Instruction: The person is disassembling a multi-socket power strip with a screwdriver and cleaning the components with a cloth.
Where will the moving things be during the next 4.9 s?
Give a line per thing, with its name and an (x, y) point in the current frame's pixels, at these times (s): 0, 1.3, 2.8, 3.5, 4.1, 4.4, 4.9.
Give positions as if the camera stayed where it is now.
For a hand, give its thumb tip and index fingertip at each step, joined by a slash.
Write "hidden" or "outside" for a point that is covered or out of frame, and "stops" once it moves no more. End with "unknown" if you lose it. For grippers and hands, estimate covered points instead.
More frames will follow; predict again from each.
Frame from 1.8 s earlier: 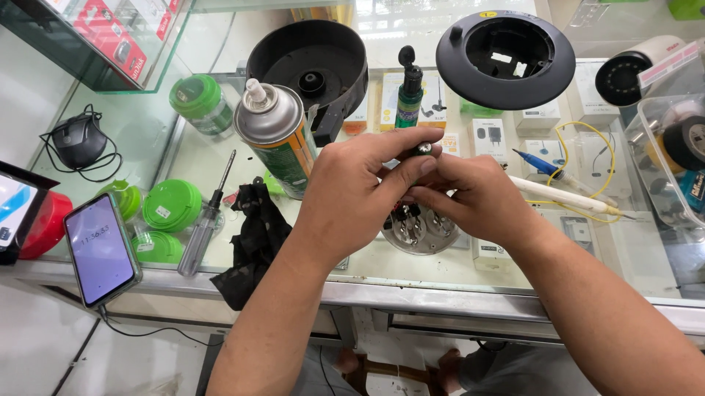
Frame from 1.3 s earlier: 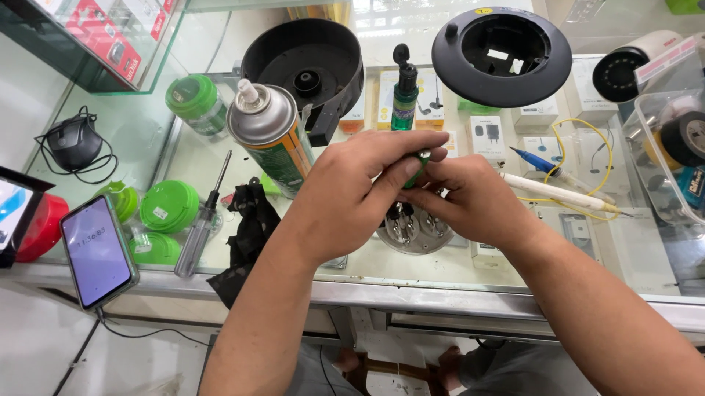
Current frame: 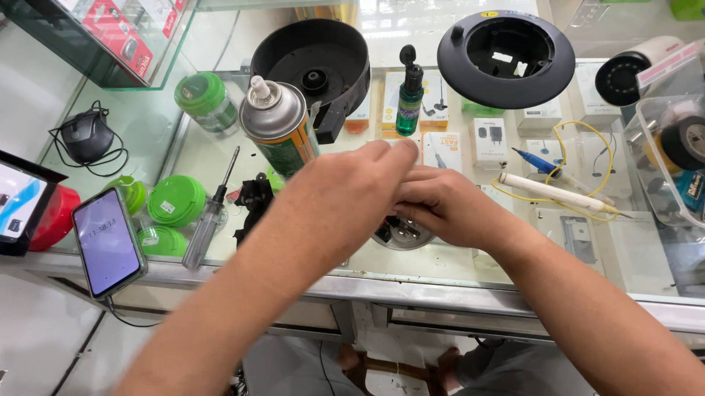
green-handled screwdriver: hidden hidden (395, 203) (412, 188) (386, 186) (371, 185) (305, 243)
round socket plate with metal contacts and red wires: (403, 220) (413, 223) (412, 224) (416, 226) (414, 224) (409, 216) (398, 212)
left hand: (376, 186)/(393, 172) (375, 194)/(398, 180) (350, 175)/(362, 181) (382, 195)/(411, 139) (378, 190)/(384, 179) (400, 147)/(316, 182) (276, 235)/(276, 269)
right hand: (389, 209)/(379, 210) (400, 215)/(385, 220) (396, 222)/(385, 223) (399, 217)/(385, 217) (402, 215)/(382, 216) (414, 211)/(403, 206) (388, 221)/(396, 217)

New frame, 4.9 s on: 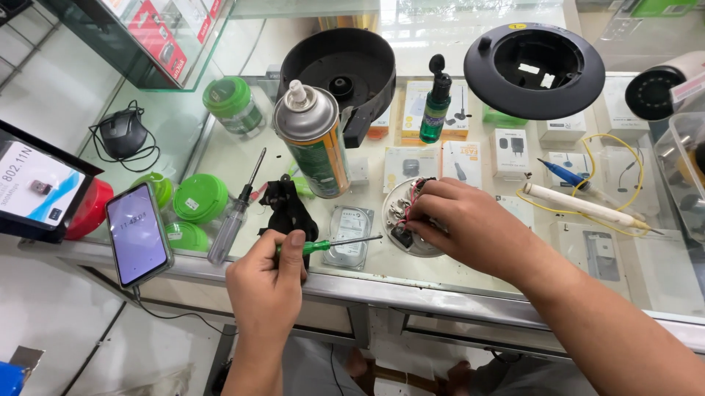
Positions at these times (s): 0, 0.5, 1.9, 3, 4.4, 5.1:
green-handled screwdriver: (325, 244) (321, 231) (434, 183) (470, 144) (468, 141) (466, 140)
round socket plate with metal contacts and red wires: (416, 218) (412, 218) (424, 226) (434, 218) (424, 204) (430, 207)
left hand: (298, 235)/(296, 268) (307, 226)/(303, 224) (442, 187)/(421, 184) (428, 258)/(396, 207) (421, 170)/(426, 170) (408, 193)/(405, 192)
right hand: (407, 227)/(415, 222) (422, 222)/(411, 216) (414, 228)/(405, 214) (476, 165)/(466, 185) (453, 177)/(481, 174) (454, 174)/(478, 172)

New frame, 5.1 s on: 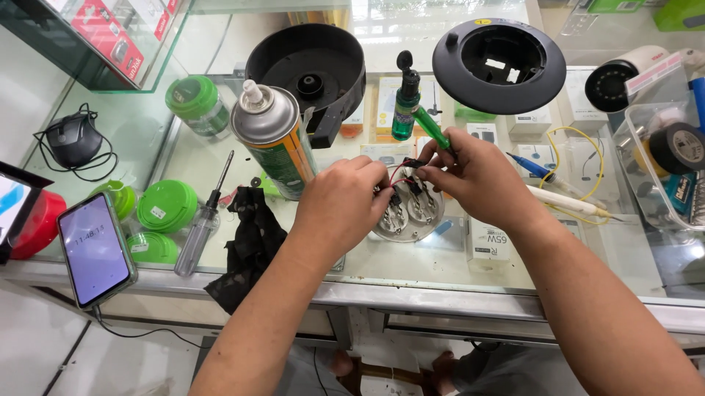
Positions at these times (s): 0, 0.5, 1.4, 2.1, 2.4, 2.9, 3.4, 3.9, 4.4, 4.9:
green-handled screwdriver: (439, 136) (434, 142) (427, 150) (425, 151) (422, 158) (422, 164) (426, 158) (420, 160) stops
left hand: (384, 192)/(381, 191) (374, 200)/(381, 199) (367, 204)/(373, 195) (365, 197)/(370, 195) (369, 199)/(371, 195) (359, 194)/(366, 189) (357, 211)/(363, 209) (378, 216)/(366, 210) (371, 201)/(369, 202) (371, 203)/(363, 204)
right hand: (429, 171)/(452, 168) (425, 174)/(447, 171) (423, 181)/(444, 180) (423, 182)/(445, 181) (418, 183)/(443, 181) (421, 191)/(444, 186) (424, 188)/(448, 182) (412, 193)/(441, 186) stops

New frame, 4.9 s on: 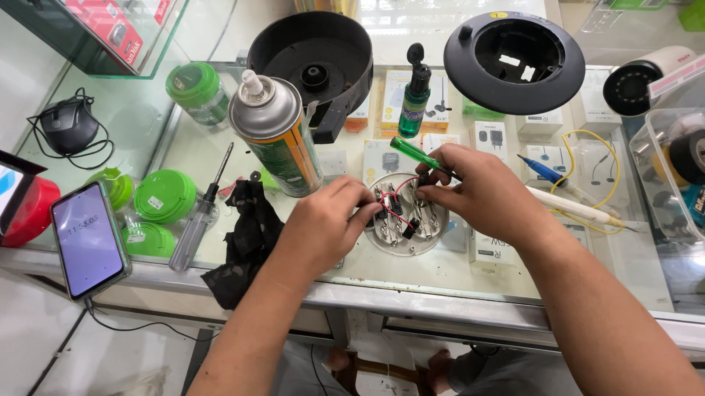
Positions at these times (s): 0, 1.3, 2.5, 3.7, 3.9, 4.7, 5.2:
green-handled screwdriver: (425, 161) (423, 165) (423, 176) (420, 179) (421, 179) (424, 175) (422, 181)
left hand: (376, 204)/(368, 205) (372, 210)/(372, 200) (367, 204)/(370, 206) (375, 263)/(360, 239) (378, 252)/(375, 238) (334, 243)/(335, 238) (331, 230)/(325, 224)
right hand: (422, 189)/(448, 183) (420, 194)/(442, 187) (422, 201)/(443, 192) (422, 204)/(430, 197) (424, 201)/(443, 192) stops

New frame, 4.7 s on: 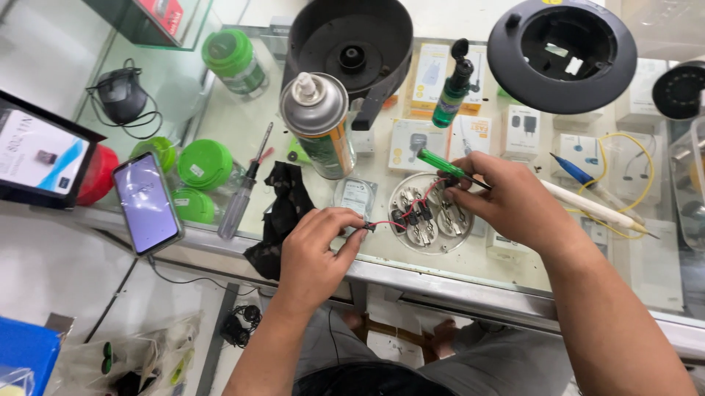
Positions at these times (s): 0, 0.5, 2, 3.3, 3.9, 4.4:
round socket plate with metal contacts and red wires: (432, 213) (431, 215) (435, 213) (444, 222) stops
left hand: (364, 228)/(367, 224) (361, 214)/(356, 208) (416, 179)/(415, 180) (459, 200)/(468, 155) (444, 175)/(461, 131) (443, 182)/(466, 139)
right hand: (453, 192)/(470, 185) (452, 196)/(469, 190) (451, 227)/(469, 194) (445, 207)/(447, 210) (436, 200)/(437, 192) (435, 202)/(436, 197)

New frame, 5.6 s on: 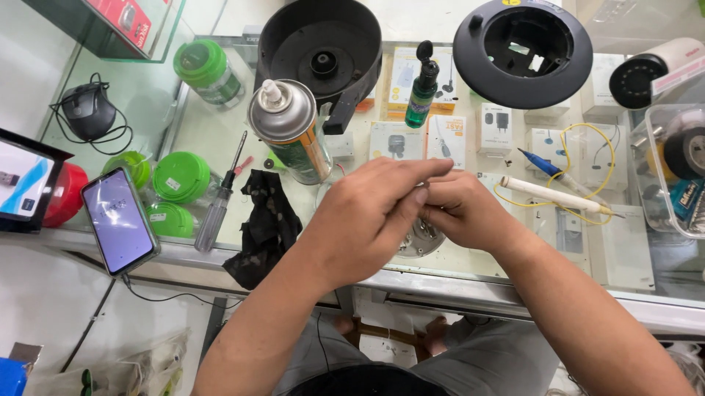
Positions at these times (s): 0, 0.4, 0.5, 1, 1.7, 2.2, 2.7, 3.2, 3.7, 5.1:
green-handled screwdriver: (422, 187) (415, 197) (410, 193) (414, 181) (405, 185) (413, 184) (406, 173) (412, 171) (446, 156) (421, 179)
left hand: (421, 193)/(448, 163) (456, 195)/(408, 181) (431, 195)/(448, 150) (431, 186)/(406, 167) (446, 192)/(398, 177) (449, 187)/(398, 182) (430, 177)/(414, 164) (424, 176)/(420, 155) (392, 227)/(395, 210) (401, 218)/(390, 188)
right hand: (413, 201)/(429, 214) (414, 200)/(424, 215) (416, 200)/(415, 218) (415, 200)/(400, 207) (410, 206)/(411, 211) (402, 210)/(403, 207) (394, 215)/(389, 201) (402, 199)/(390, 201) (434, 213)/(445, 176) (426, 246)/(434, 194)

